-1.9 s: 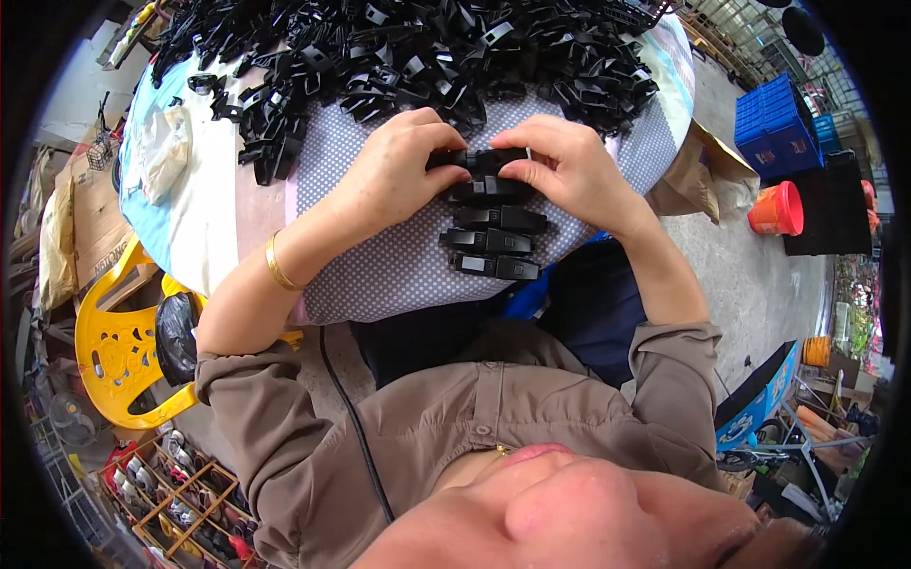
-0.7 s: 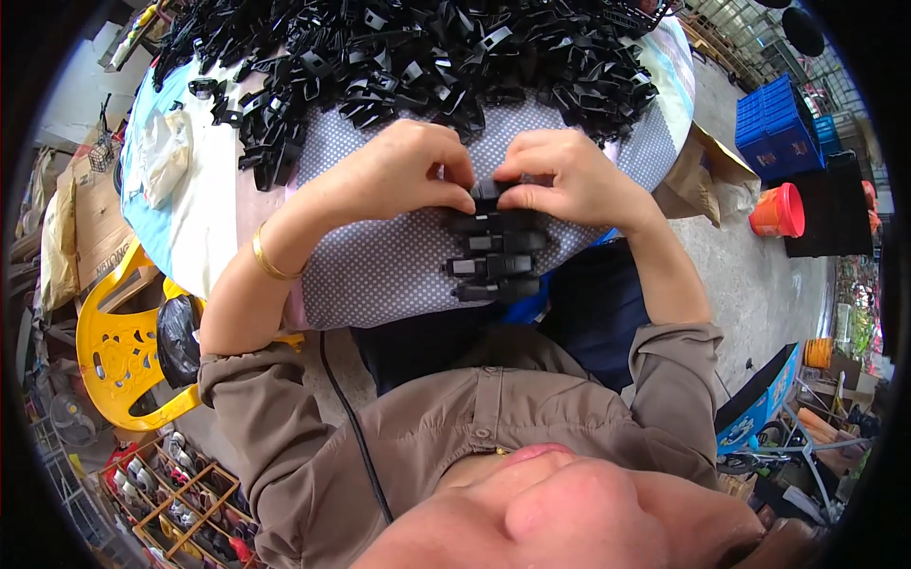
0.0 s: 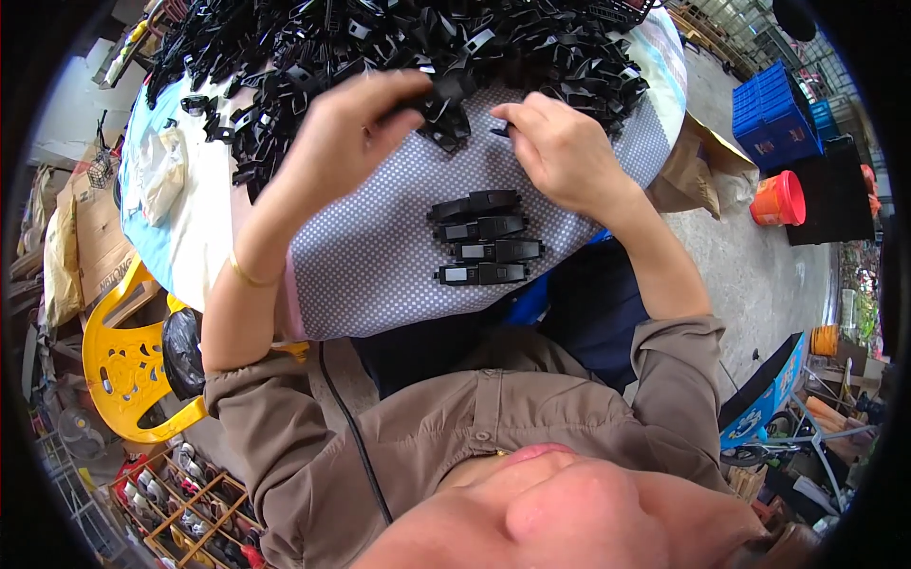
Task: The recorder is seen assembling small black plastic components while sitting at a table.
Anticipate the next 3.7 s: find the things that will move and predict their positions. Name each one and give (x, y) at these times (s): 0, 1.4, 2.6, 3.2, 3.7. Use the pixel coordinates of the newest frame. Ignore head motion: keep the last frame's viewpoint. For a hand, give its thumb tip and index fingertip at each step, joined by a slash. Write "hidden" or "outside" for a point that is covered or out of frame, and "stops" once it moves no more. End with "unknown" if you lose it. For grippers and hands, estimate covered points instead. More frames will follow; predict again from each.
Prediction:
black plastic assembly: (438, 90) (466, 184) (472, 216) stops
black plastic assembly: hidden hidden (346, 49) (446, 171) (451, 188)
left hand: (407, 116)/(414, 80) (453, 193)/(446, 175) (337, 75)/(326, 60) (438, 178)/(435, 156) (432, 154)/(427, 141)
right hand: (509, 133)/(498, 113) (520, 187)/(509, 163) (494, 168)/(482, 146) (507, 177)/(500, 152) (496, 187)/(487, 164)

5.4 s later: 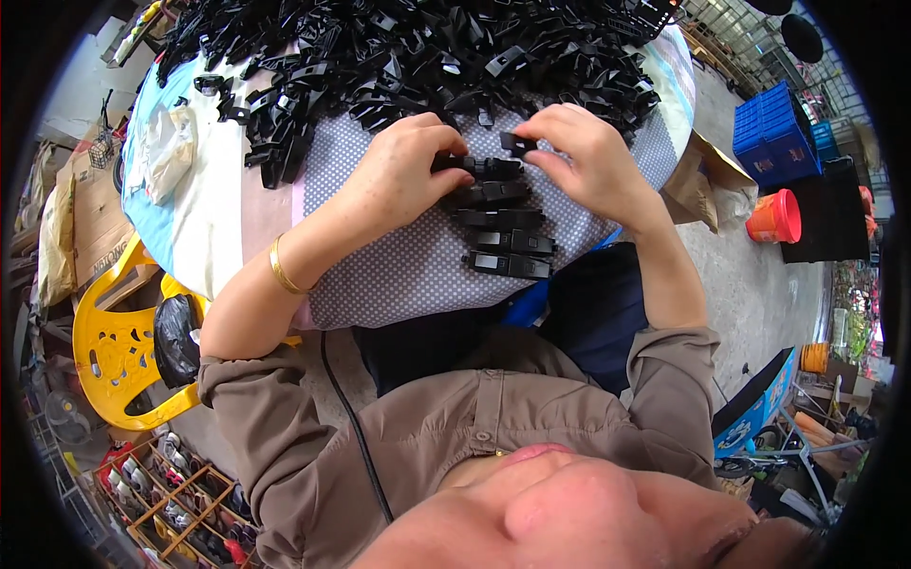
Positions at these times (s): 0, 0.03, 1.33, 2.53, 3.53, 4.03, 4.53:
black plastic assembly: (512, 243) (512, 243) (512, 243) (512, 243) (512, 243) (512, 284) hidden
black plastic assembly: (501, 219) (501, 219) (501, 219) (501, 219) (501, 219) (497, 261) (501, 266)
black plastic assembly: (491, 192) (491, 192) (491, 192) (491, 192) (491, 192) (492, 240) (495, 266)
black plastic assembly: (477, 166) (476, 167) (489, 187) (489, 187) (489, 187) (494, 216) (497, 242)
black plastic assembly: hidden hidden hidden (459, 153) (483, 159) (497, 190) (499, 218)
small black plastic clip: hidden hidden (521, 133) (531, 132) (517, 154) hidden hidden
left hand: (459, 175)/(459, 152) (459, 174)/(458, 152) (329, 70)/(327, 54) (464, 165)/(470, 151) (461, 174)/(453, 156) (476, 198)/(476, 177) (341, 61)/(336, 35)
right hand: (529, 159)/(520, 135) (533, 163)/(525, 138) (524, 141)/(518, 123) (531, 146)/(529, 115) (528, 166)/(521, 144) (519, 185)/(508, 165) (506, 122)/(500, 103)

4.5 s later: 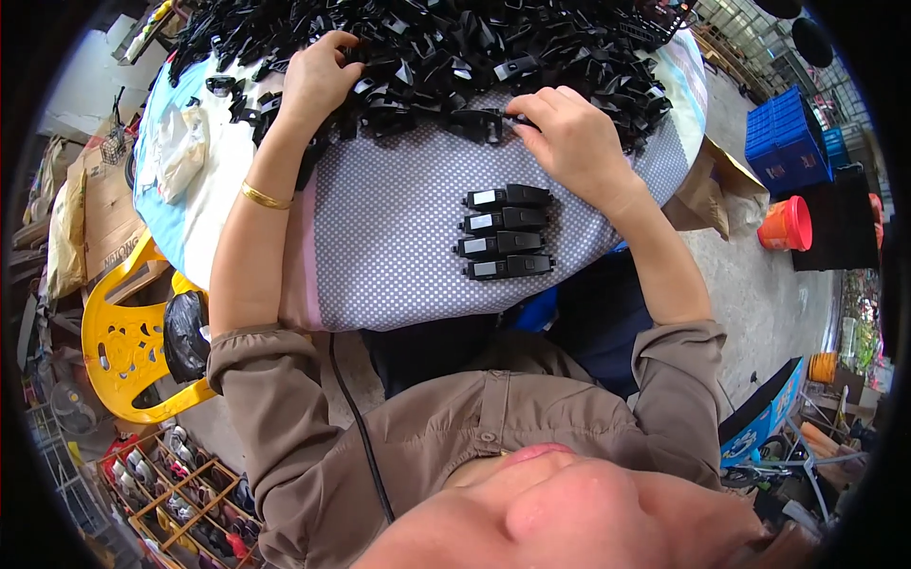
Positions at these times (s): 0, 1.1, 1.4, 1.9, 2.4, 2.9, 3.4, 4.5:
black plastic assembly: (501, 245) (501, 245) (501, 245) (501, 245) (501, 245) (501, 245) (501, 245) (505, 296)
black plastic assembly: hidden (498, 169) (500, 167) (512, 204) stops
black plastic assembly: hidden hidden hidden hidden hidden hidden (463, 155) (504, 182)
small black plastic clip: (521, 119) (540, 159) (529, 158) hidden hidden hidden hidden hidden
small black plastic clip: hidden (479, 125) (479, 125) (479, 125) (507, 120) (511, 137) (534, 158) (526, 180)
left hand: (354, 64)/(349, 38) (479, 182)/(484, 160) (475, 180)/(472, 162) (475, 177)/(476, 164) (369, 48)/(351, 52) (326, 61)/(327, 49) (436, 130)/(453, 134) (490, 194)/(488, 172)
right hand: (519, 128)/(513, 110) (542, 173)/(536, 147) (535, 171)/(528, 146) (510, 185)/(502, 161) (529, 137)/(513, 105) (539, 141)/(523, 115) (537, 174)/(529, 145) (524, 193)/(524, 170)

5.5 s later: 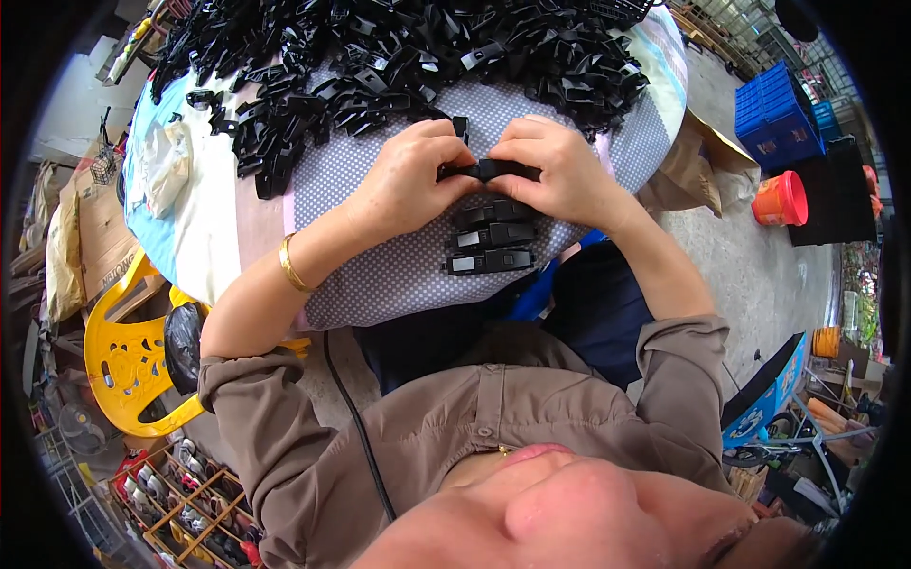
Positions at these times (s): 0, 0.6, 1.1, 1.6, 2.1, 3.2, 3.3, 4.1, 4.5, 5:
black plastic assembly: (485, 171) (486, 172) (501, 225) stops
black plastic assembly: hidden hidden hidden hidden (452, 138) (477, 162) (480, 156) (479, 200) stops
small black plastic clip: (460, 128) (460, 128) (455, 141) (500, 141) (521, 119) (509, 138) (508, 149) hidden hidden hidden
small black plastic clip: hidden hidden hidden hidden hidden hidden hidden (416, 131) (459, 132) (512, 136)
left hand: (467, 185)/(460, 166) (466, 189)/(457, 172) (386, 61)/(390, 44) (349, 28)/(365, 8) (450, 141)/(443, 121) (461, 166)/(469, 136) (469, 170)/(469, 145) (360, 37)/(345, 26) (317, 36)/(304, 21) (432, 140)/(436, 150)
right hand: (501, 181)/(497, 158) (500, 187)/(497, 161) (465, 152)/(442, 123) (492, 150)/(480, 125) (514, 133)/(498, 90) (512, 158)/(501, 127) (512, 163)/(501, 134) (483, 182)/(478, 158) (408, 155)/(415, 127) (524, 130)/(502, 117)

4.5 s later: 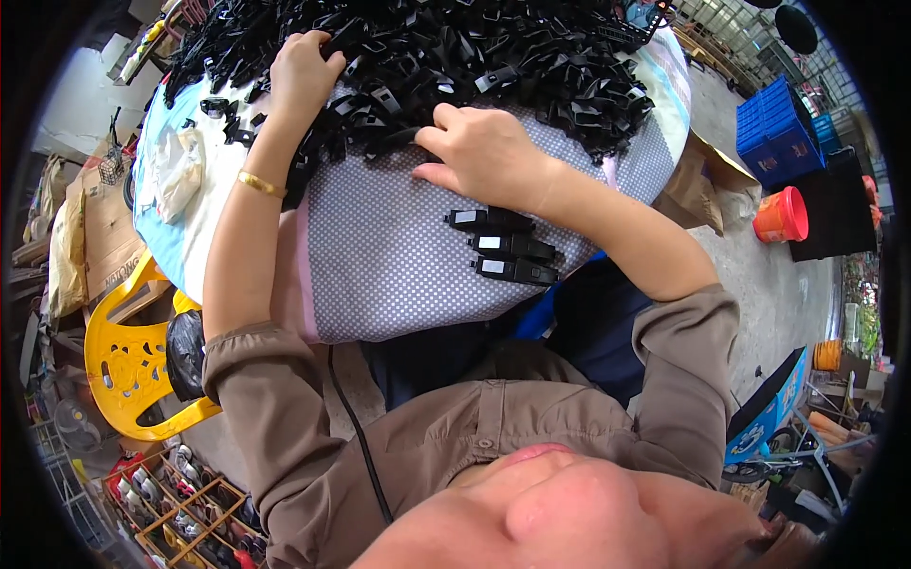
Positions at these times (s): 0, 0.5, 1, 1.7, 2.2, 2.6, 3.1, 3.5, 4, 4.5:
black plastic assembly: (515, 270) (515, 270) (515, 270) (515, 270) (511, 291) hidden hidden hidden hidden hidden
black plastic assembly: (514, 246) (514, 246) (514, 246) (514, 246) (506, 271) hidden hidden hidden hidden hidden
black plastic assembly: (490, 220) (490, 220) (490, 220) (490, 220) (492, 251) hidden hidden hidden hidden hidden
black plastic assembly: hidden (467, 163) (478, 176) (488, 195) (495, 231) hidden hidden hidden hidden hidden
small black plastic clip: (474, 155) (524, 160) (523, 158) hidden hidden hidden hidden hidden hidden hidden
pile of black plastic parts: (421, 71) (421, 71) (421, 71) (421, 71) (419, 75) (447, 64) (428, 52) (461, 78) (456, 85) (451, 79)
left hand: (336, 52)/(323, 36) (448, 161)/(450, 171) (461, 188)/(456, 168) (436, 206)/(432, 165) (398, 157)/(344, 88) (479, 129)/(437, 36) outside outside outside (323, 14)/(318, 9)
right hand: (423, 175)/(431, 148) (536, 154)/(515, 141) (522, 172)/(519, 144) (511, 208)/(502, 176) (509, 311)/(484, 245) (534, 358)/(519, 293) (490, 267)/(484, 221) (499, 272)/(494, 233) (499, 271)/(490, 237) (504, 266)/(494, 234)

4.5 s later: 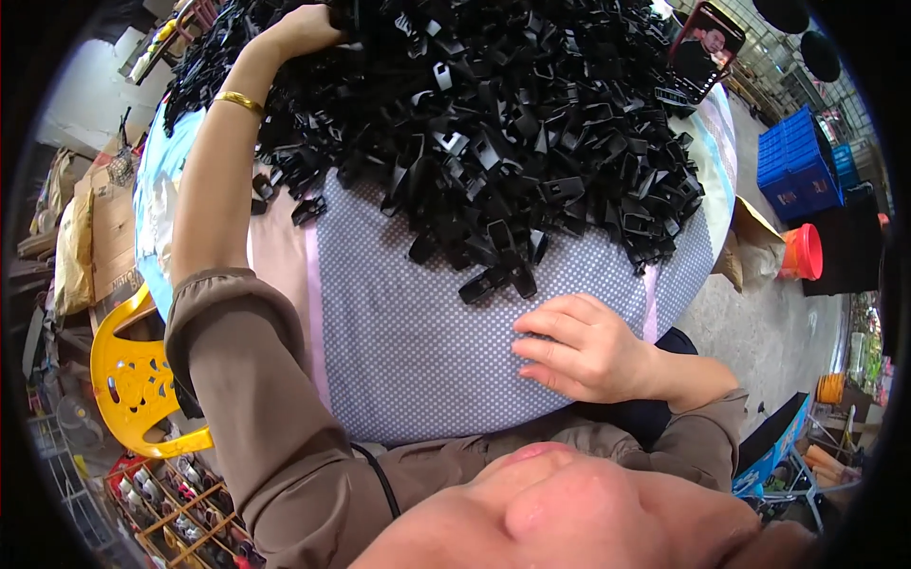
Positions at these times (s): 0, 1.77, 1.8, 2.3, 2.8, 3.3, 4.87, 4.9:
black plastic assembly: hidden hidden hidden hidden hidden hidden (478, 299) (502, 312)
small black plastic clip: hidden hidden hidden (528, 260) (573, 284) (586, 302) hidden hidden
pile of black plastic parts: (477, 125) (446, 153) (444, 153) (458, 266) stops
left hand: (333, 38)/(328, 30) (306, 53)/(311, 43) (308, 52)/(310, 45) (393, 53)/(378, 21) (509, 336)/(529, 306) (501, 341)/(506, 318) (444, 293)/(449, 259) (469, 305)/(473, 269)
right hand: (527, 376)/(521, 349) (514, 341)/(508, 302) (510, 333)/(507, 289) (524, 281)/(529, 246) (576, 293)/(564, 268) (579, 321)/(582, 292) (556, 285)/(558, 266) (563, 287)/(563, 267)

